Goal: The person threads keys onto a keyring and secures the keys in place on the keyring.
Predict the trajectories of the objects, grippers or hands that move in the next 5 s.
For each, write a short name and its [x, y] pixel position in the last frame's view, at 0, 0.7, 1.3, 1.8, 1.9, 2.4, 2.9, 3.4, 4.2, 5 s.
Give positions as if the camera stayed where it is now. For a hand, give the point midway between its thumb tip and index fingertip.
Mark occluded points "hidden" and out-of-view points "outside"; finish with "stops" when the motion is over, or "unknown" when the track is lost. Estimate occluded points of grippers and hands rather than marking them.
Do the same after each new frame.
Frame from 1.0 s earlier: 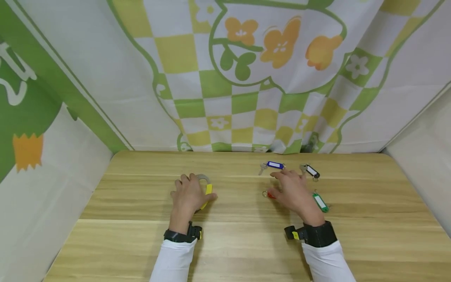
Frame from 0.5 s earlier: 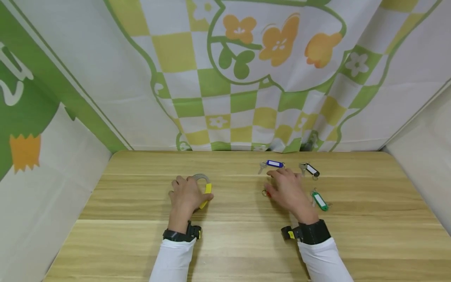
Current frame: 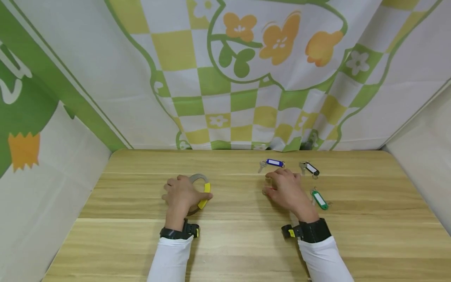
metal key ring plate with yellow grip: [194, 191] [193, 192] [194, 190] [196, 181] [196, 180] [196, 175] [201, 173] stops
key with red tag: [271, 192] [271, 191] [271, 190] [270, 190] [270, 190] [270, 189] [271, 187] [271, 186] [271, 185] [269, 180]
left hand: [192, 187] [190, 189] [192, 187] [196, 177] [196, 176] [198, 171] stops
right hand: [258, 182] [257, 189] [257, 192] [258, 193] [258, 193] [258, 192] [258, 191] [261, 186] [264, 176] [262, 169]

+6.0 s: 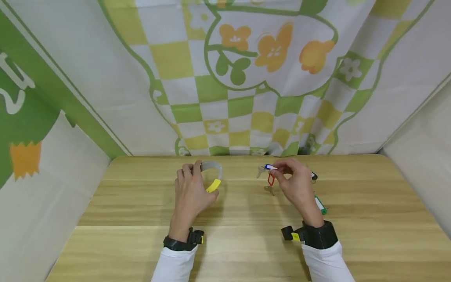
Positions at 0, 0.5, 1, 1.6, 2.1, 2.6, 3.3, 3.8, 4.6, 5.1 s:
metal key ring plate with yellow grip: [206, 176] [207, 177] [220, 173] [229, 171] [230, 172] [230, 172] [229, 178] [232, 178] [231, 178] [236, 180]
key with red tag: [271, 182] [270, 181] [273, 179] [266, 178] [257, 178] [253, 180] [253, 184] [252, 188] [250, 185] [254, 187]
left hand: [204, 176] [205, 175] [217, 170] [224, 169] [226, 170] [226, 170] [225, 176] [228, 176] [226, 178] [231, 180]
right hand: [265, 168] [265, 168] [267, 164] [260, 164] [254, 165] [251, 166] [251, 171] stops

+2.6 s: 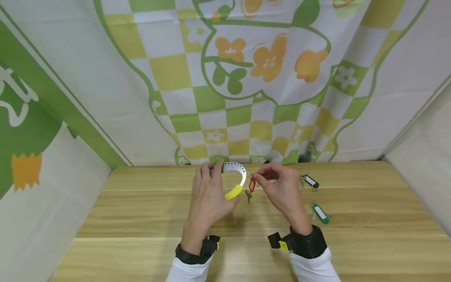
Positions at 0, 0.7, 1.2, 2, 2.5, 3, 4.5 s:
metal key ring plate with yellow grip: [229, 180] [228, 186] [231, 186] [229, 186] [235, 188] [234, 188] [238, 198]
left hand: [225, 178] [224, 184] [227, 184] [225, 186] [230, 188] [228, 189] [232, 198]
right hand: [249, 174] [249, 178] [248, 180] [245, 181] stops

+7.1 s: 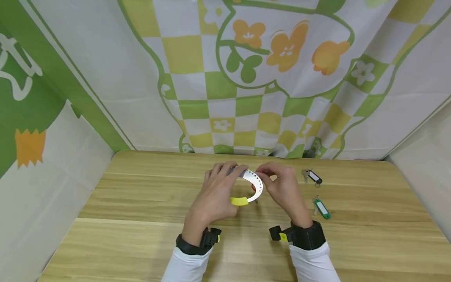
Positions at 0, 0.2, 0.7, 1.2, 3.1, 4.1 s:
key with red tag: [254, 188] [252, 191] [252, 189] [253, 190] hidden [252, 197]

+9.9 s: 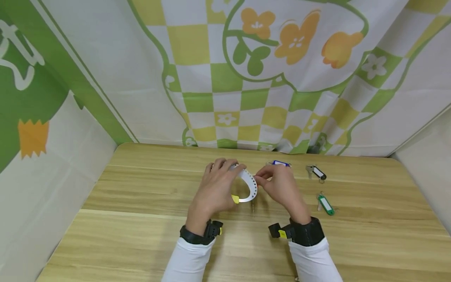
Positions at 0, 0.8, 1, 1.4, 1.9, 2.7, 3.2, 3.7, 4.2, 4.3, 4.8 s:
key with red tag: [256, 191] [257, 190] [257, 189] [256, 187] [255, 186] [249, 185] stops
right hand: [248, 178] [247, 180] [245, 178] [247, 174] [246, 176] [248, 168] stops

